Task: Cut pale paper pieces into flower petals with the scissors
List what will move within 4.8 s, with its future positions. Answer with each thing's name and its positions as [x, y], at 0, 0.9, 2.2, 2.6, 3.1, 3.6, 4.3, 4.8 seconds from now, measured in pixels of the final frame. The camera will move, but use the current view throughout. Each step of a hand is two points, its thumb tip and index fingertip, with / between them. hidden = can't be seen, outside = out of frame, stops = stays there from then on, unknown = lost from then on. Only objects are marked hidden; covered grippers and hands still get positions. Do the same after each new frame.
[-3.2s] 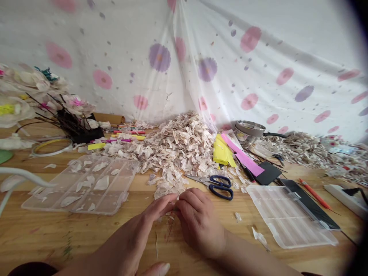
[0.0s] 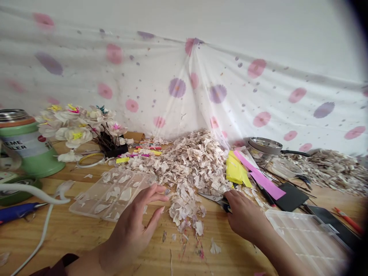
blue-handled scissors: [222, 202] [235, 205] [199, 225] stops
left hand: [161, 211]/[154, 186] [161, 198]/[152, 175] [158, 202]/[157, 176] [160, 206]/[160, 176] [162, 213]/[162, 177] stops
right hand: [236, 213]/[225, 205] [248, 210]/[237, 198] [205, 233]/[197, 212] [204, 237]/[198, 217] [204, 238]/[200, 224] [210, 234]/[201, 223] [211, 230]/[198, 217] [210, 230]/[198, 217]

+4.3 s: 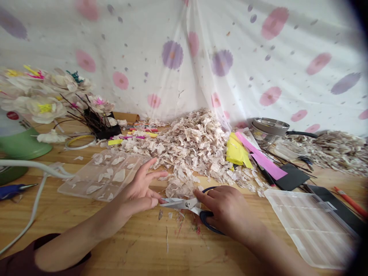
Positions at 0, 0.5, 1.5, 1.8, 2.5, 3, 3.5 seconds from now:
blue-handled scissors: [195, 206] [195, 206] [195, 205] [195, 204] [195, 204] [202, 190] [212, 183]
left hand: [158, 193]/[157, 158] [158, 193]/[157, 158] [156, 189]/[156, 159] [157, 189]/[157, 159] [156, 188]/[157, 158] [156, 184]/[154, 159] [149, 172]/[154, 160]
right hand: [209, 209]/[196, 197] [208, 208]/[196, 197] [208, 207]/[196, 196] [208, 207]/[197, 197] [207, 206]/[198, 197] [209, 197]/[203, 185] [214, 188]/[215, 184]

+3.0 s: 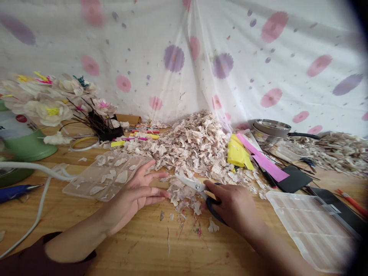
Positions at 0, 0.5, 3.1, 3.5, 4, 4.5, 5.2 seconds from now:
blue-handled scissors: [203, 192] [213, 184] [213, 185] [215, 185] [218, 181] [218, 180] [221, 181]
left hand: [157, 185]/[156, 160] [151, 173]/[156, 161] unknown
right hand: [210, 199]/[204, 186] [216, 189]/[216, 185] [212, 192]/[215, 190] [214, 190]/[218, 192] [218, 184]/[218, 185] [219, 185]/[219, 185] [220, 182]/[218, 178]

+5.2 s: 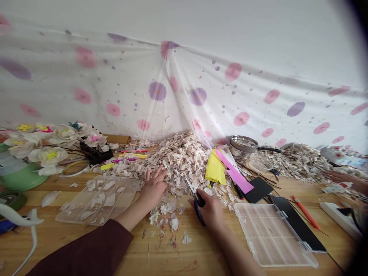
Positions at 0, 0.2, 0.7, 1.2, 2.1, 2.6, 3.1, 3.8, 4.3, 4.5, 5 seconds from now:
blue-handled scissors: [195, 199] [196, 197] [173, 202] [174, 204] [173, 206] [172, 206] [170, 210] [173, 207] stops
small pale paper piece: hidden hidden [158, 203] [160, 202] [163, 211] [161, 209] [161, 206] [162, 212] stops
left hand: [162, 187]/[166, 193] [162, 186]/[164, 192] [156, 199]/[157, 203] [156, 204]/[157, 209] [162, 216]/[164, 217] [159, 206]/[161, 211] [157, 208]/[157, 216] [163, 213]/[164, 216] [161, 210]/[160, 217] stops
right hand: [194, 199]/[193, 195] [193, 199]/[194, 195] [161, 205]/[169, 204] [160, 204]/[167, 197] [164, 209]/[166, 198] [162, 209]/[165, 199] [157, 212]/[163, 201] [161, 208]/[168, 198] stops

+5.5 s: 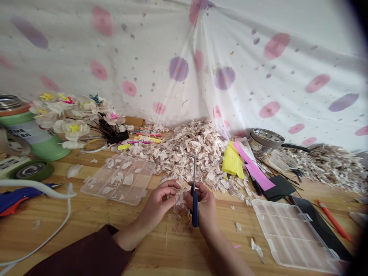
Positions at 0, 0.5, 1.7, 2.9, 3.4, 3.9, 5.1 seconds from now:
blue-handled scissors: [194, 194] [194, 195] [180, 199] hidden hidden [209, 184] [211, 190]
small pale paper piece: [180, 197] [180, 197] [163, 174] hidden hidden hidden hidden
small pale paper piece: hidden hidden hidden hidden [165, 128] [187, 131] hidden
left hand: [178, 196]/[178, 202] [178, 196]/[179, 200] [161, 174]/[161, 176] [163, 127]/[161, 123] [167, 124]/[165, 122] [188, 131]/[183, 133] [182, 211]/[192, 212]
right hand: [182, 192]/[188, 184] [181, 192]/[187, 185] [174, 206]/[177, 201] unknown

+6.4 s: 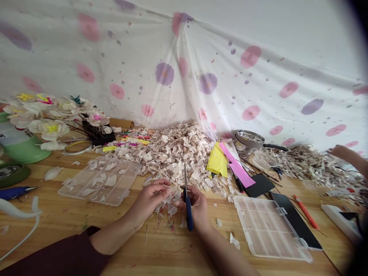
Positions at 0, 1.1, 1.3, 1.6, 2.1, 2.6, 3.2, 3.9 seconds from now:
blue-handled scissors: [187, 197] [183, 199] [183, 199] [187, 198] [189, 198] [188, 198] [189, 195] [177, 207]
small pale paper piece: [174, 192] [174, 199] [173, 199] [176, 201] [176, 202] [175, 201] [167, 186] [160, 178]
left hand: [172, 188]/[171, 197] [171, 194]/[169, 199] [172, 196]/[170, 202] [172, 197]/[170, 203] [174, 201]/[173, 203] [173, 200]/[173, 203] [164, 185]/[163, 187] [157, 178]/[156, 180]
right hand: [173, 204]/[180, 189] [174, 204]/[177, 191] [179, 201]/[178, 191] [182, 198]/[182, 192] [181, 198]/[183, 192] [180, 199]/[182, 191] [177, 197]/[184, 187] [170, 217]/[175, 208]

